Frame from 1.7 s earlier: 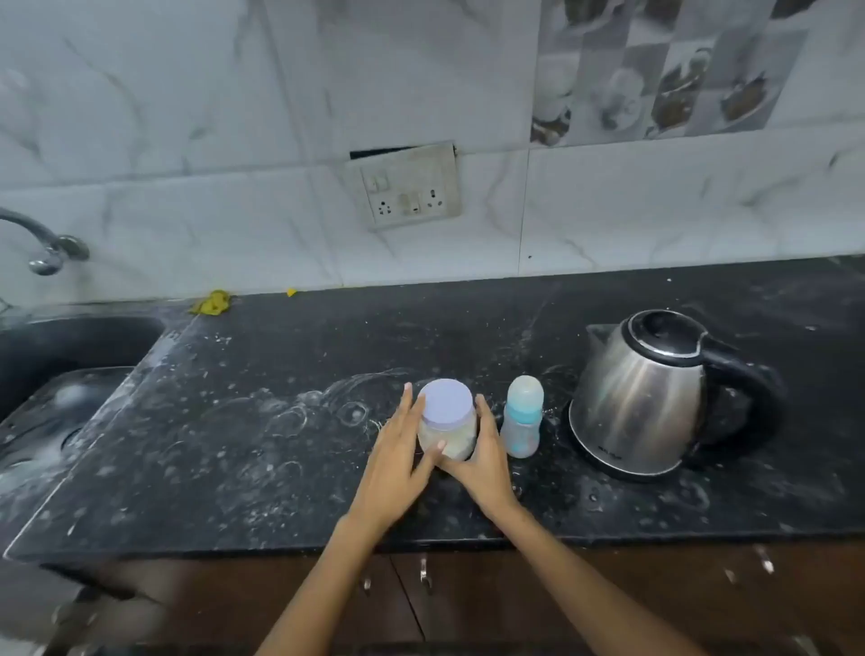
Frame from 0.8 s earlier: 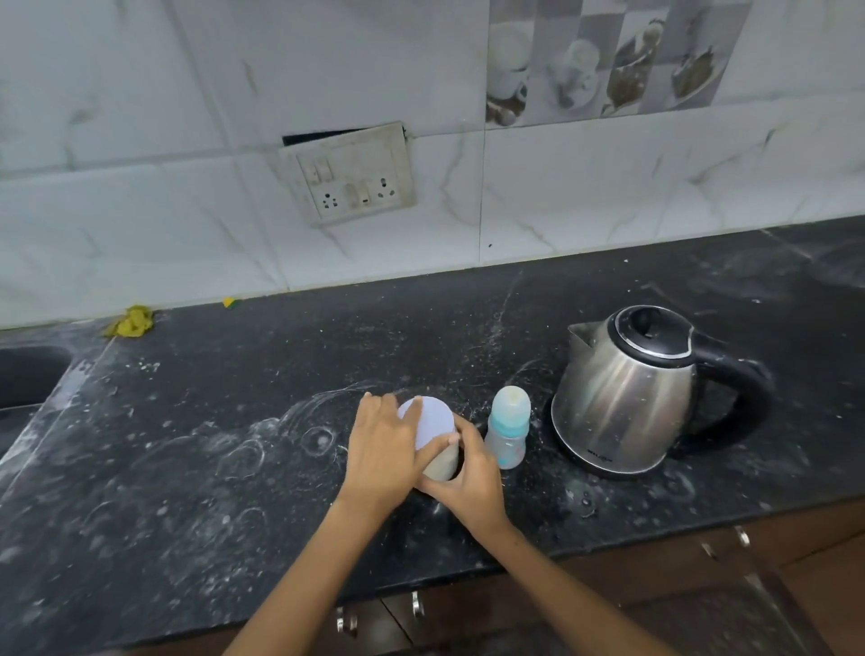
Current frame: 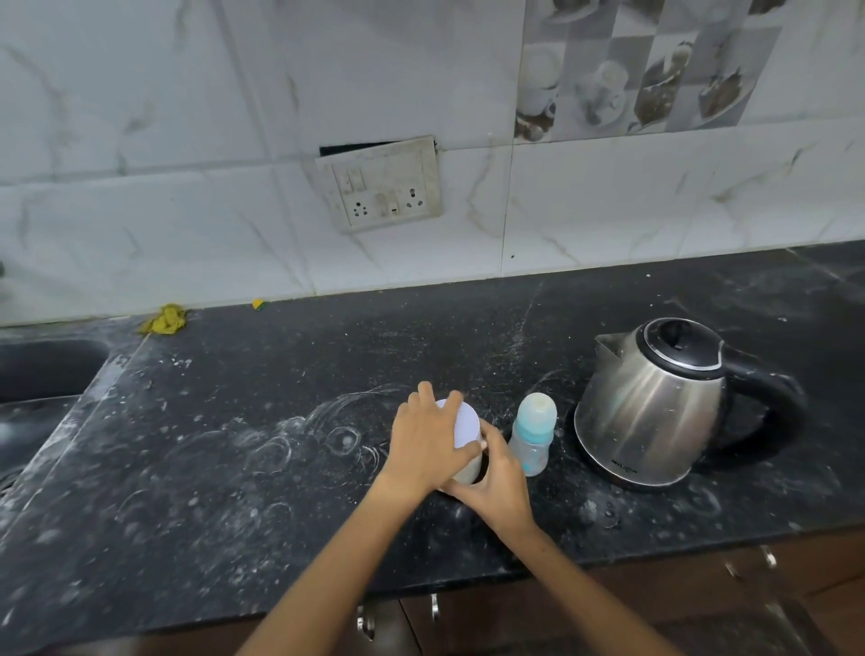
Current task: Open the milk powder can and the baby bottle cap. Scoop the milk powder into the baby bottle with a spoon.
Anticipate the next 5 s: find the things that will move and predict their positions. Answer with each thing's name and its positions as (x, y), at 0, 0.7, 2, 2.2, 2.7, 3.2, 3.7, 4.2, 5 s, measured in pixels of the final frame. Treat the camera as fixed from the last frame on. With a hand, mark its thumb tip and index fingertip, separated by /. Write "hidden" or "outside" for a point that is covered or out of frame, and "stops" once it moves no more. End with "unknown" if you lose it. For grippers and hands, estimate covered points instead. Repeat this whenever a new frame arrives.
lavender jar lid: (459, 422) (388, 495) (414, 516) stops
clear milk powder jar: (465, 460) (447, 445) stops
translucent baby bottle: (530, 452) (530, 452) (532, 455) (541, 452) (547, 455) (546, 459) (553, 457) (535, 460) (535, 460)
blue baby bottle cap: (537, 418) (537, 418) (540, 420) (540, 413) (541, 418) (540, 426) (545, 410) (496, 525) (490, 523)
left hand: (481, 436)/(455, 393) (414, 516)/(372, 474) (545, 439)/(568, 396) (559, 427)/(545, 388) (554, 435)/(543, 394) (532, 447)/(556, 404) (556, 422)/(540, 389) (492, 545)/(520, 492) (474, 466)/(437, 411)
right hand: (431, 478)/(467, 423) (455, 494)/(481, 439) (527, 462)/(532, 420) (523, 454)/(532, 425) (520, 459)/(531, 429) (513, 465)/(533, 431) (514, 465)/(536, 431) (542, 498)/(555, 463) (476, 410)/(468, 400)

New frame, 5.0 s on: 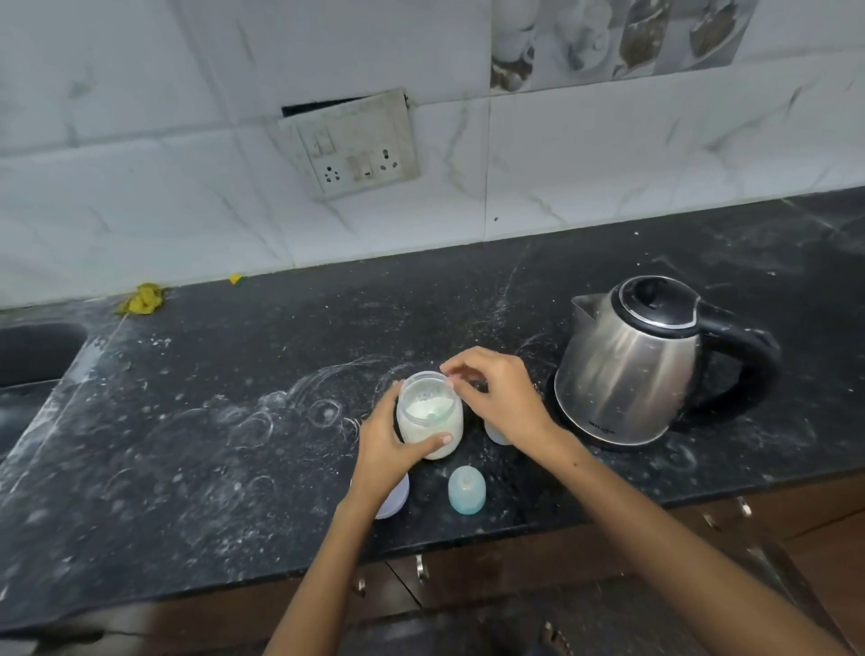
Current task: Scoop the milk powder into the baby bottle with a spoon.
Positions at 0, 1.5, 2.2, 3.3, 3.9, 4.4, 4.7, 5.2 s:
translucent baby bottle: (495, 431) (495, 431) (495, 431) (495, 431) (511, 414) (516, 408) stops
small teal measuring scoop: hidden hidden (468, 411) (492, 376) (544, 394) (546, 392) (551, 392) (542, 396)
left hand: (450, 436)/(414, 383) (461, 461)/(440, 382) (462, 456)/(441, 381) (467, 423)/(408, 363) (534, 433)/(484, 384) (528, 425)/(513, 388) (534, 430)/(519, 389) (535, 431)/(518, 392)
right hand: (451, 380)/(443, 370) (473, 426)/(458, 431) (493, 414)/(487, 404) (523, 386)/(521, 379) (572, 406)/(573, 398) (573, 401)/(571, 393) (572, 403)/(561, 393) (575, 422)/(555, 405)

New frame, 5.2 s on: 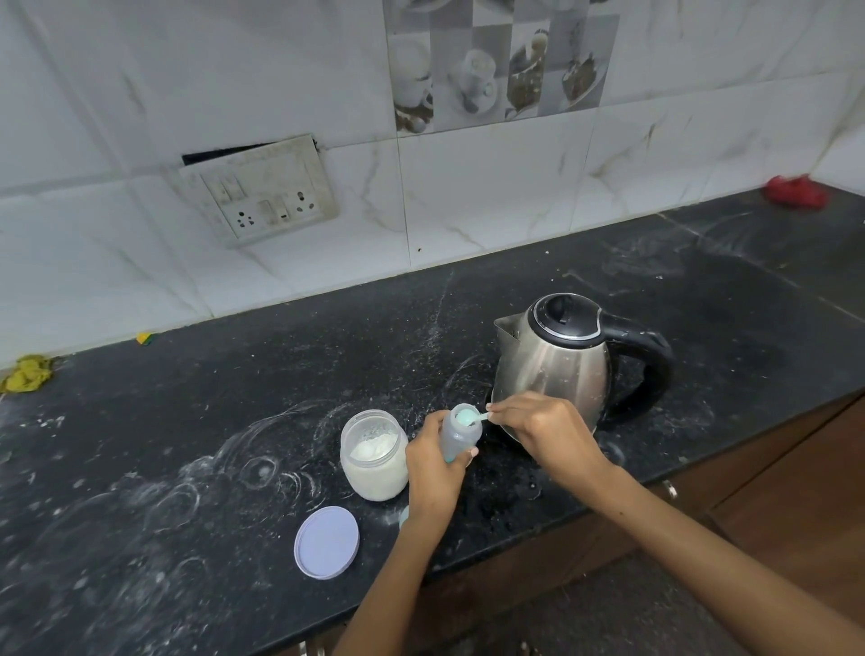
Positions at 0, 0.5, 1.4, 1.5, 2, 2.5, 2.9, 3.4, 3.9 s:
right hand: (511, 436)/(490, 423) (507, 413)/(493, 404) (510, 428)/(488, 417) (507, 427)/(488, 418) (502, 409)/(491, 400) (502, 416)/(491, 404) (503, 424)/(492, 413) (517, 407)/(507, 396) (506, 433)/(491, 420)

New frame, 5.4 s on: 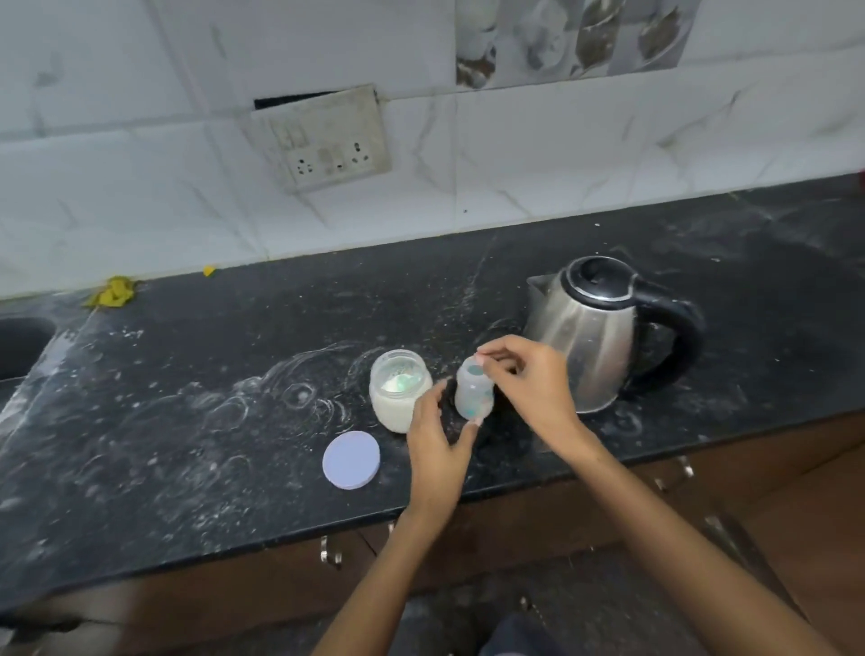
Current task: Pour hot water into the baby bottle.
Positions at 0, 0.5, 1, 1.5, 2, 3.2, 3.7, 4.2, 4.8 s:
translucent baby bottle: (474, 390) (489, 380) (513, 364) (510, 357) (504, 360) (512, 370) stops
steel electric kettle: (588, 335) (588, 335) (594, 337) (622, 306) (613, 298) (617, 294) (618, 289) (617, 285) (619, 280)
left hand: (477, 418)/(449, 382) (512, 386)/(474, 361) (535, 372)/(498, 340) (530, 374)/(511, 335) (522, 378)/(508, 337) (531, 386)/(515, 347) stops
right hand: (481, 360)/(479, 354) (667, 312)/(678, 298) (645, 321)/(654, 284) (629, 255)/(612, 217) (585, 260)/(558, 232) (569, 270)/(552, 249) (565, 269)/(555, 247) (561, 270)/(553, 247) (560, 260)/(554, 238)

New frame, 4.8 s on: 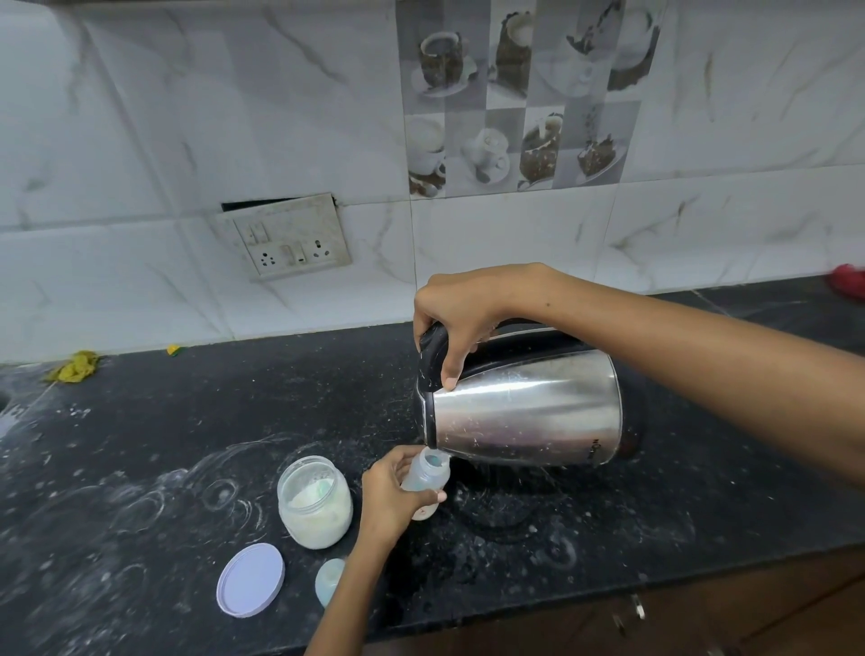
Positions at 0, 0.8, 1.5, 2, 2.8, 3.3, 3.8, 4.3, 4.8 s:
translucent baby bottle: (426, 482) (428, 486) (429, 490) (429, 491) (430, 491) (432, 494) (432, 495) (433, 489) (398, 483)
steel electric kettle: (520, 402) (519, 399) (515, 403) (513, 402) (510, 395) (509, 399) (506, 402) (517, 407) (500, 427)
left hand: (445, 503)/(430, 457) (449, 508)/(433, 462) (449, 511)/(432, 465) (448, 514)/(432, 467) (448, 515)/(432, 467) (450, 518)/(434, 469) (453, 516)/(433, 469) (453, 508)/(431, 463) (418, 497)/(388, 458)
right hand: (444, 386)/(443, 362) (435, 386)/(437, 355) (432, 389)/(433, 357) (428, 390)/(429, 354) (418, 384)/(409, 353) (412, 391)/(406, 355) (415, 393)/(410, 357) (441, 385)/(437, 360) (535, 384)/(535, 345)

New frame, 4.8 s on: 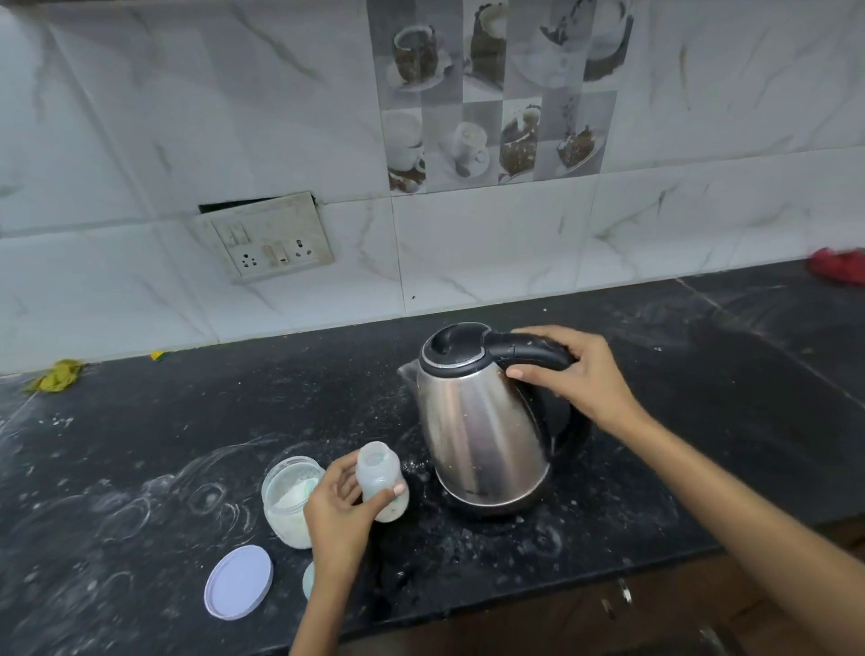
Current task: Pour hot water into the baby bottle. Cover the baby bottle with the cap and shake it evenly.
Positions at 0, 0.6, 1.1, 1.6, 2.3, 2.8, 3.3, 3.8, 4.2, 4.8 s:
translucent baby bottle: (383, 480) (366, 500) (282, 556) (264, 589) (348, 567) (349, 568) (351, 534) (344, 524) (350, 520) (353, 535)
blue baby bottle cap: (309, 580) (309, 580) (309, 580) (341, 562) (344, 534) (346, 531) (328, 474) (332, 450) (337, 445) (343, 460)
steel electric kettle: (482, 421) (464, 443) stops
left hand: (403, 493)/(372, 456) (387, 516)/(355, 474) (308, 569)/(267, 522) (283, 613)/(258, 552) (368, 572)/(352, 531) (372, 575)/(351, 537) (362, 526)/(340, 450) (329, 470)/(333, 403) (346, 475)/(343, 415) (356, 476)/(366, 415)
right hand: (513, 377)/(513, 338) (500, 435)/(514, 399) (379, 508)/(379, 497) (332, 583)/(341, 529) (339, 553)/(337, 501) (319, 556)/(369, 497) (336, 541)/(366, 486) (338, 527)/(345, 489) (346, 523)/(350, 484) (349, 536)/(353, 493)

